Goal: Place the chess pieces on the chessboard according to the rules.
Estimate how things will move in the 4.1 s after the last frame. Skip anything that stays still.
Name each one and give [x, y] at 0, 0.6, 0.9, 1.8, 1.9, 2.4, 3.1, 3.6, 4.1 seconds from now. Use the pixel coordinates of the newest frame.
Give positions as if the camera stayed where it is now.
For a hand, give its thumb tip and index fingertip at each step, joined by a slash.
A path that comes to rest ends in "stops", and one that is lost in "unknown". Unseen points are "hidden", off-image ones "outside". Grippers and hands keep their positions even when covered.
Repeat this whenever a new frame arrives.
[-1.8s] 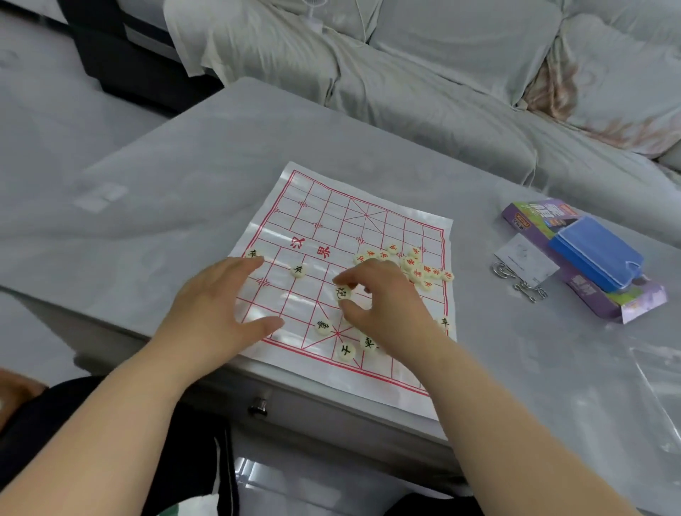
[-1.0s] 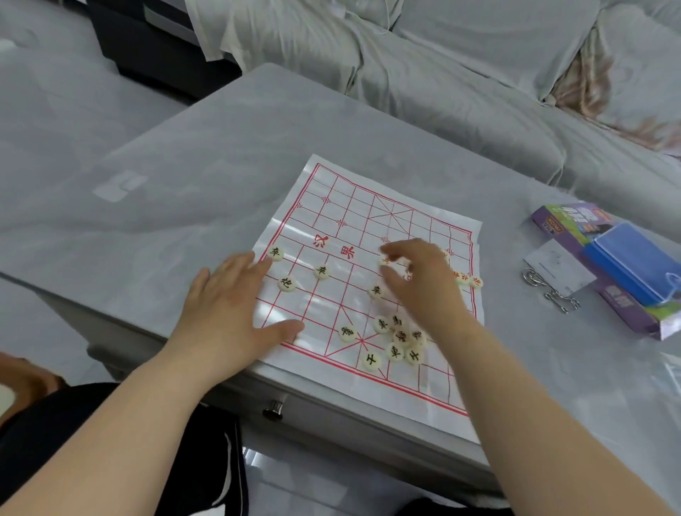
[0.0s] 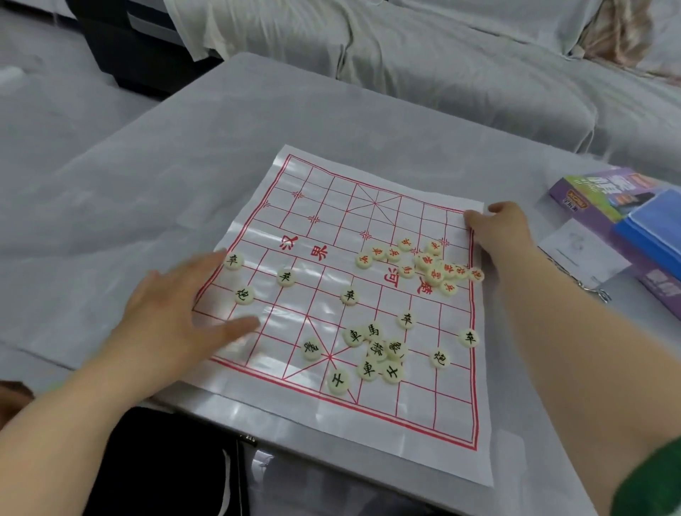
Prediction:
white xiangqi board sheet with red grid: [349, 264] [354, 257] [361, 245] [371, 240] stops
black elephant chess piece: [312, 348] [312, 348] [312, 348] [312, 348] [340, 305] [308, 291] [274, 292] [272, 292] hidden
black general chess piece: [378, 349] [378, 349] [378, 349] [378, 349] [378, 349] [378, 349] [378, 349] [378, 349] [401, 311]
left hand: [278, 306]/[235, 233] [287, 179]/[290, 164] [298, 166]/[301, 153] [355, 308]/[353, 260] [360, 304]/[360, 266] [327, 285]/[331, 261] [276, 293]/[288, 264] [277, 295]/[287, 263] [316, 320]/[314, 300]
right hand: [464, 213]/[478, 212] [482, 200]/[481, 202] [489, 191]/[494, 188] [368, 339]/[369, 327] [363, 343]/[366, 326] [383, 339]/[378, 326] [409, 295]/[416, 275] [427, 306]/[431, 279] [395, 299]/[400, 289]

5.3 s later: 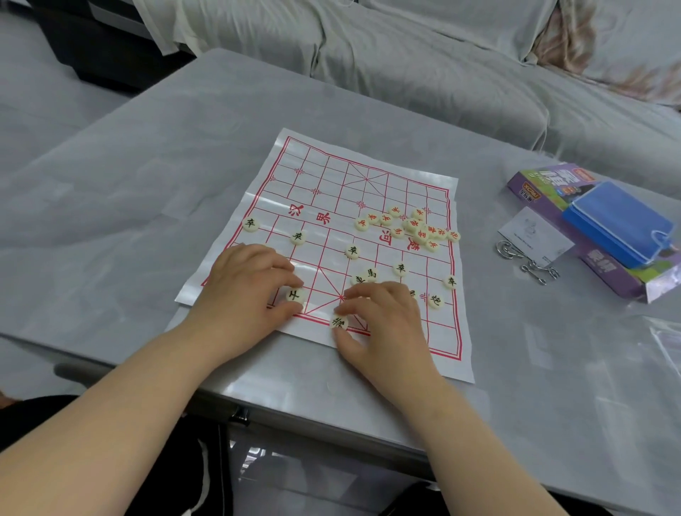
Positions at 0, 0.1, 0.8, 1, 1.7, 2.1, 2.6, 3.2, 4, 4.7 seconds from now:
black chariot chess piece: [373, 306] [373, 306] [373, 306] [373, 306] [374, 310] [373, 312] [385, 316] [467, 351] [458, 356] [455, 356]
left hand: [302, 305]/[297, 289] [298, 308]/[295, 292] [326, 316]/[328, 287] [338, 332]/[332, 314] [349, 328]/[340, 320] [350, 333]/[347, 302] [356, 327]/[351, 296] [417, 380]/[390, 358] [416, 381]/[389, 357] [397, 393]/[390, 361]
right hand: [331, 321]/[331, 322] [332, 323]/[328, 323] [394, 308]/[393, 289] [397, 312]/[402, 290] [369, 317]/[369, 304] [389, 306]/[395, 283] [375, 311]/[374, 295] [461, 347]/[456, 329] [453, 352]/[453, 328] [439, 303]/[435, 276]

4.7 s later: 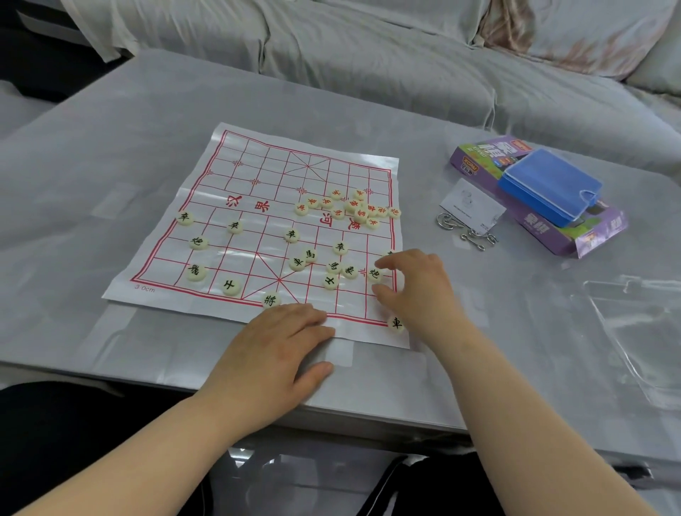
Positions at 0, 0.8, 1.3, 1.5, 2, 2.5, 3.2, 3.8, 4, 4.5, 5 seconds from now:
black advisor chess piece: [331, 282] [342, 301] [327, 308] [333, 313] [337, 314] [334, 313] [334, 313] [334, 313] [335, 313] [298, 302] [302, 306]
black elephant chess piece: [350, 271] [350, 271] [350, 271] [350, 271] [350, 271] [350, 271] [351, 270] [383, 297] [373, 295] [343, 311] [335, 314]
left hand: [330, 363]/[330, 336] [329, 360]/[328, 335] [265, 302]/[280, 284] [272, 308]/[285, 287] [270, 312]/[283, 285] [279, 305]/[288, 293] [295, 321]/[301, 312] [329, 330]/[329, 311] [336, 322]/[337, 304] [290, 315]/[299, 272] [305, 312]/[307, 288]
right hand: [374, 275]/[371, 250] [336, 317]/[335, 306] [322, 301]/[308, 275] [330, 304]/[314, 279] [333, 305]/[322, 278] [369, 286]/[365, 269] [340, 265]/[348, 252] [375, 296]/[376, 276] [367, 296]/[367, 276] [336, 330]/[333, 313] [329, 328]/[330, 312]

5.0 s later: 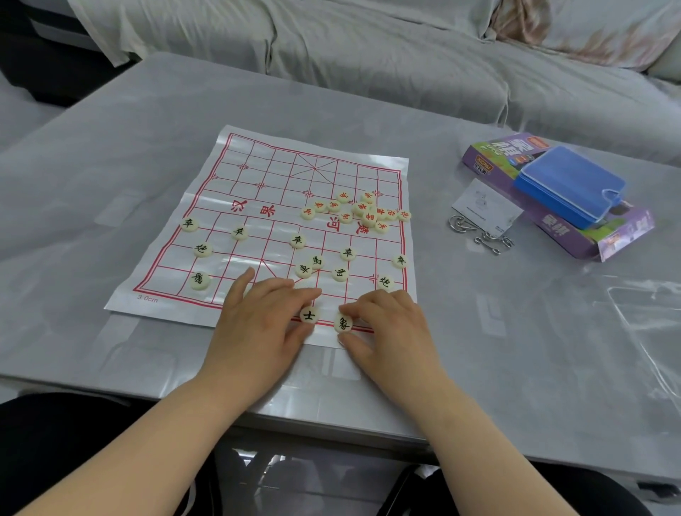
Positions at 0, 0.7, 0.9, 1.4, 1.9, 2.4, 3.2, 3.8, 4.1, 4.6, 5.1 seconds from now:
black elephant chess piece: [199, 280] [199, 280] [199, 280] [199, 280] [199, 280] [199, 280] [199, 280] [198, 280] [194, 284] [202, 296] [206, 296]
black advisor chess piece: [234, 293] [234, 293] [234, 293] [234, 293] [234, 293] [234, 293] [234, 293] [237, 292] [268, 281] [250, 306] [248, 307]
black chariot chess piece: [407, 332] [407, 332] [407, 332] [407, 332] [407, 332] [408, 330] [400, 331] [393, 331] stops
black horse chess piece: [340, 275] [340, 275] [344, 273] [385, 324] [373, 329] stops
left hand: [311, 322]/[313, 296] [307, 339]/[310, 328] [309, 340]/[312, 328] [300, 323]/[298, 290] [301, 324]/[294, 296] [301, 323]/[293, 298] [193, 285]/[189, 245] [206, 286]/[205, 244] [198, 279]/[201, 243] [218, 288]/[211, 254] [207, 289]/[212, 262]
right hand: [336, 338]/[338, 321] [328, 267]/[339, 240] [334, 263]/[340, 249] [379, 329]/[374, 308] [388, 323]/[390, 287] [399, 326]/[396, 297] [289, 302]/[289, 278] [217, 289]/[238, 262] [257, 281]/[253, 262] [243, 299]/[230, 278] [247, 299]/[237, 266]

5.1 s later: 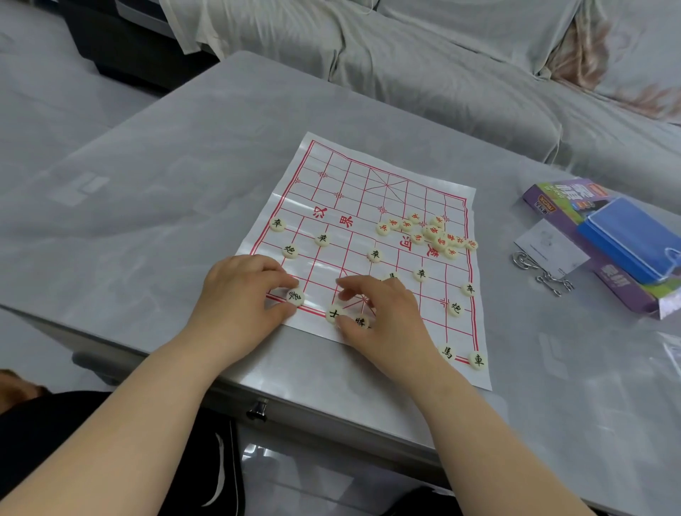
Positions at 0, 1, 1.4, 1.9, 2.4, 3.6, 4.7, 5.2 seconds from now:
black horse chess piece: [393, 278] [393, 278] [393, 278] [394, 279] [404, 269] [274, 295] stops
black chariot chess piece: [382, 285] [382, 285] [382, 285] [382, 285] [382, 285] [382, 285] [240, 284] [240, 283]
left hand: [298, 291]/[301, 265] [327, 313]/[313, 266] [331, 321]/[316, 284] [304, 318]/[287, 263] [283, 318]/[265, 248] [270, 315]/[255, 255] [201, 276]/[233, 238] [253, 293]/[240, 279]
right hand: [337, 307]/[329, 273] [415, 288]/[405, 265] [390, 281]/[380, 254] [390, 281]/[381, 261] [392, 264]/[389, 249] [384, 286]/[384, 265] [228, 282]/[248, 264] [359, 287]/[361, 275]

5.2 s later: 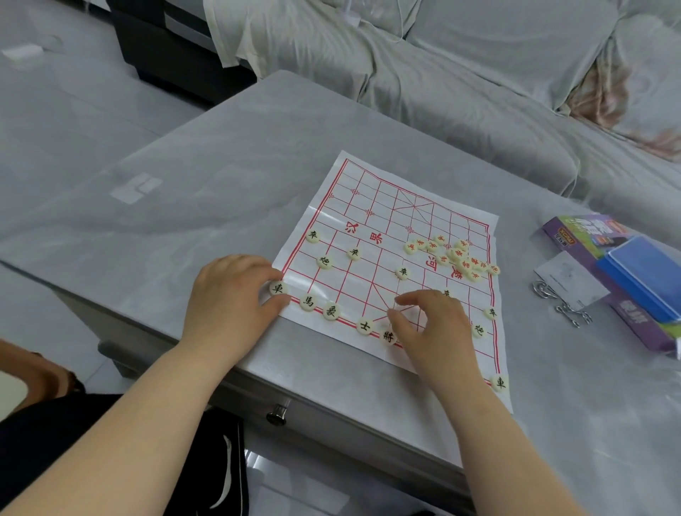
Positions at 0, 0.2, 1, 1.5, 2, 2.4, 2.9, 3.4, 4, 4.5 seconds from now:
red soldier chess piece: [411, 247] [411, 247] [411, 247] [411, 247] [411, 247] [411, 247] [411, 247] [410, 246] [373, 207] [362, 200]
left hand: [290, 298]/[277, 285] [285, 290]/[278, 272] [368, 349]/[347, 356] [384, 347]/[350, 359] [358, 315]/[340, 300] [343, 236]/[332, 228] [326, 183]/[326, 177] [328, 189]/[324, 189] [336, 184]/[325, 189] [340, 197]/[329, 183]
right hand: [390, 301]/[391, 290] [397, 308]/[396, 295] [476, 395]/[472, 398] [501, 406]/[489, 403] [449, 380]/[445, 361] [471, 334]/[457, 329] [463, 254]/[457, 238] [406, 238]/[402, 225] [363, 205]/[379, 204] [355, 195]/[353, 191]

